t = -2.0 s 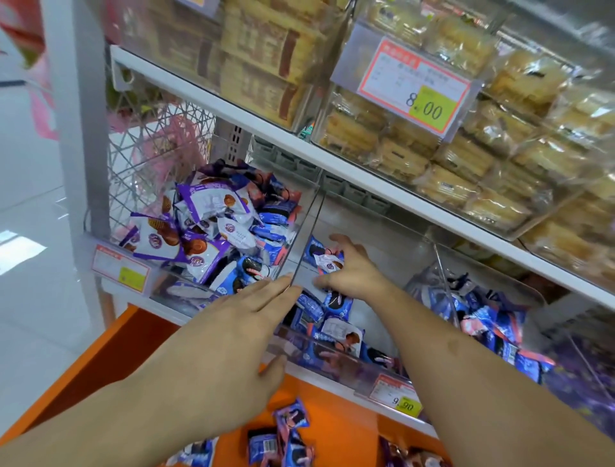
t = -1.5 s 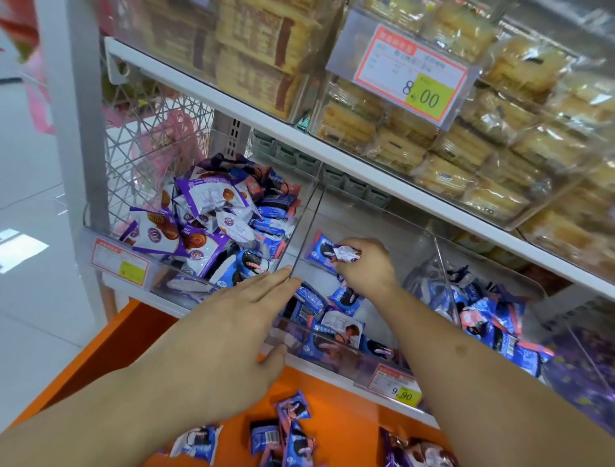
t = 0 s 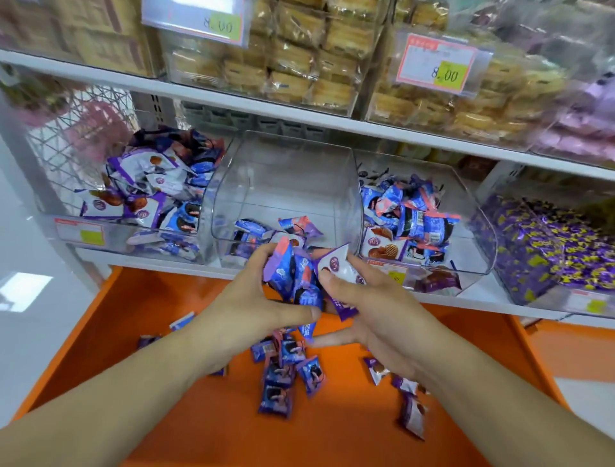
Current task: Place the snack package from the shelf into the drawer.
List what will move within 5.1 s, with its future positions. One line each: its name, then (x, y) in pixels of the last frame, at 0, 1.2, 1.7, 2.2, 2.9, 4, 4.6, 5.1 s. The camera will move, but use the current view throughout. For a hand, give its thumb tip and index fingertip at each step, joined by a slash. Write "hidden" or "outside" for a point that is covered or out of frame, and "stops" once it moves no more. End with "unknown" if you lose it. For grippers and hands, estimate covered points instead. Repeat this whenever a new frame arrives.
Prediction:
bunch of blue and pink cookie packs: (291, 274) (285, 344) (268, 331) (268, 331) (268, 331) (268, 331) (268, 331) hidden
white and purple snack pack: (339, 274) (351, 319) (390, 359) (375, 369) hidden hidden hidden hidden
blue and pink cookie pack: hidden hidden hidden hidden hidden (289, 205) (281, 250) (303, 284)
white and purple waffle snack pack: (286, 240) (286, 240) (286, 240) (286, 240) (286, 240) hidden (338, 257) (343, 282)
blue and pink cookie pack: hidden hidden hidden hidden hidden hidden (372, 260) (375, 275)
left hand: (318, 316)/(304, 251) (289, 369)/(291, 312) (305, 368)/(313, 322) (324, 365)/(334, 317) (222, 243)/(221, 186) (220, 238)/(223, 190) (278, 245)/(271, 238) (311, 282)/(305, 255)
right hand: (317, 271)/(327, 243) (344, 329)/(335, 307) (397, 374)/(388, 345) (361, 356)/(360, 340) (275, 225)/(271, 212) (285, 226)/(286, 212) (332, 289)/(328, 232) (343, 291)/(342, 258)

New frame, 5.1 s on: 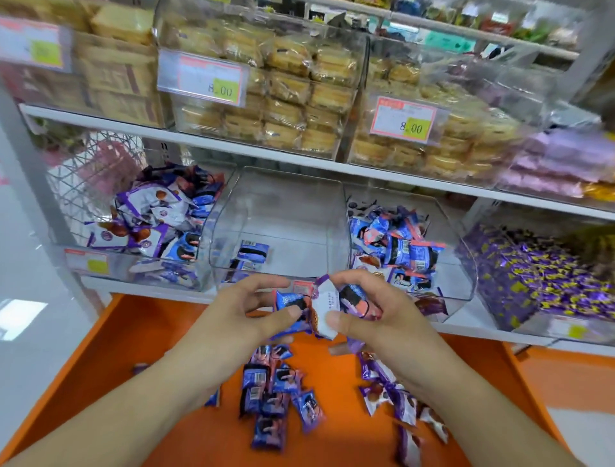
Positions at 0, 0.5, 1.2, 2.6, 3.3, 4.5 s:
blue and pink cookie pack: (291, 310) (253, 312) (219, 309) (239, 347) hidden hidden
white and purple waffle snack pack: (325, 308) (289, 320) (272, 333) (376, 356) hidden hidden
blue and pink cookie pack: (356, 301) (325, 312) (317, 335) (304, 364) (285, 397) hidden
left hand: (298, 308)/(294, 283) (288, 328)/(287, 300) (257, 316)/(255, 298) (249, 365)/(246, 338) (214, 355)/(212, 322) (207, 265)/(211, 215)
right hand: (327, 316)/(326, 285) (303, 323)/(307, 293) (290, 344)/(290, 332) (298, 370)/(293, 349) (274, 415)/(273, 389) (314, 275)/(307, 279)

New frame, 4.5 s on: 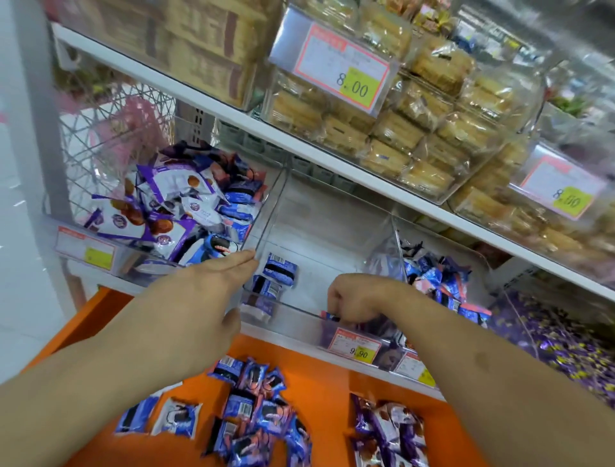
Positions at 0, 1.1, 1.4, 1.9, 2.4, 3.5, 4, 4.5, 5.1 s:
small bunch of blue and pink cookie packs: (332, 318) (312, 260) (336, 258) (241, 332) (216, 390) hidden hidden hidden hidden
blue and white cookie pack: (280, 270) (282, 271) (320, 275) (205, 344) (48, 457) stops
blue and white cookie pack: (261, 297) (261, 297) (261, 297) (261, 297) (261, 297) (274, 298) (256, 345) (137, 409) (119, 395)
left hand: (250, 296)/(269, 232) (246, 295)/(266, 244) (255, 293)/(267, 256) (196, 348)/(199, 305) (188, 315)/(204, 282) (242, 301)/(262, 242) (204, 300)/(225, 248) (164, 289)/(180, 245) (183, 297)/(204, 253)
right hand: (349, 318)/(338, 319) (297, 284)/(303, 270) (309, 276)/(315, 248) (197, 353)/(208, 329) (198, 419)/(202, 394) (268, 310)/(283, 300) (263, 337)/(240, 330) (138, 417)/(145, 400) (176, 444)/(176, 398)

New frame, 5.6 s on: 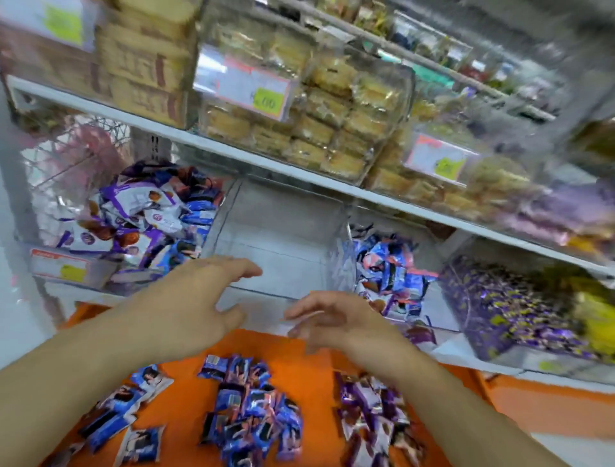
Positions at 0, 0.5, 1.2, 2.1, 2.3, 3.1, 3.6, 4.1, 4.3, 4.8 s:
handful of blue and pink cookie packs: (389, 270) (389, 270) (402, 257) (389, 320) (393, 326) (304, 416) (280, 422) (273, 420) stops
blue and white cookie pack: hidden hidden hidden (349, 300) (341, 306) (258, 315) (232, 312) (227, 333) (218, 347) (116, 402)
left hand: (249, 304)/(266, 262) (315, 321)/(332, 271) (307, 328)/(323, 283) (371, 304)/(378, 313) (360, 315)/(353, 314) (273, 317)/(277, 313) (246, 313)/(247, 313) (236, 346)/(242, 328) (211, 372)/(244, 335) (166, 299)/(191, 271)
right hand: (304, 336)/(293, 321) (366, 270)/(387, 234) (389, 266)/(396, 255) (379, 302)/(374, 291) (386, 304)/(381, 294) (293, 399)/(296, 384) (272, 385)/(268, 386) (292, 368)/(284, 362) (252, 336)/(234, 348) (128, 392)/(143, 378)

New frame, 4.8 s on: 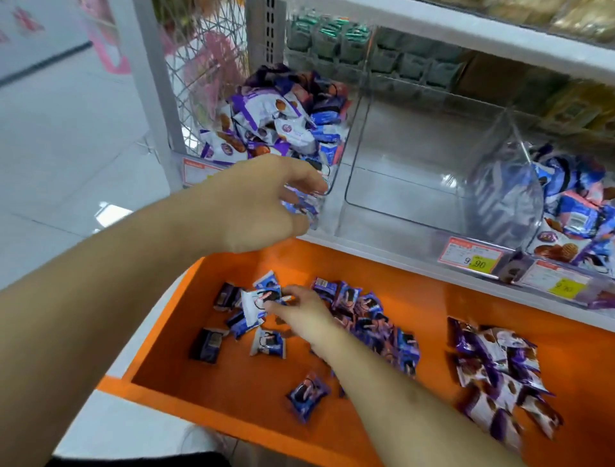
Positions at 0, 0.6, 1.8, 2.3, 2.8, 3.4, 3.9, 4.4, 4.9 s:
pair of blue and white cookie packs: hidden hidden (565, 180) outside outside (520, 251) (385, 324) (363, 330) (412, 363)
blue and white cookie pack: hidden hidden hidden outside outside (580, 300) (438, 349) (405, 314) hidden
blue and pink cookie pack: hidden hidden hidden hidden hidden hidden hidden (423, 331) (499, 335)
left hand: (310, 217)/(334, 187) (448, 237)/(484, 193) (527, 292)/(599, 211) (564, 251)/(592, 201) outside (522, 288)/(503, 234) (404, 346)/(382, 311) (359, 354)/(357, 314) (473, 336)/(481, 315)
right hand: (264, 302)/(273, 291) (466, 277)/(458, 275) (539, 196)/(558, 172) outside outside outside/(581, 261) (440, 333)/(440, 330) (428, 345)/(413, 313) (513, 354)/(499, 323)

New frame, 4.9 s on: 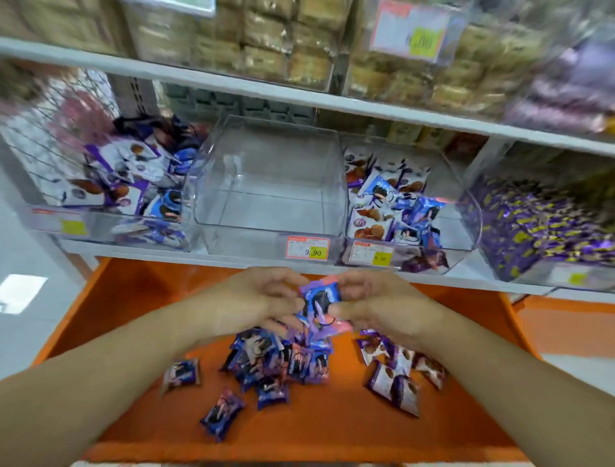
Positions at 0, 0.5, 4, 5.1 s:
left hand: (299, 308)/(307, 291) (305, 293)/(295, 293) (227, 294)/(238, 277) (346, 238)/(363, 177)
right hand: (331, 315)/(324, 294) (329, 305)/(325, 285) (267, 299)/(265, 296) (365, 197)/(378, 164)

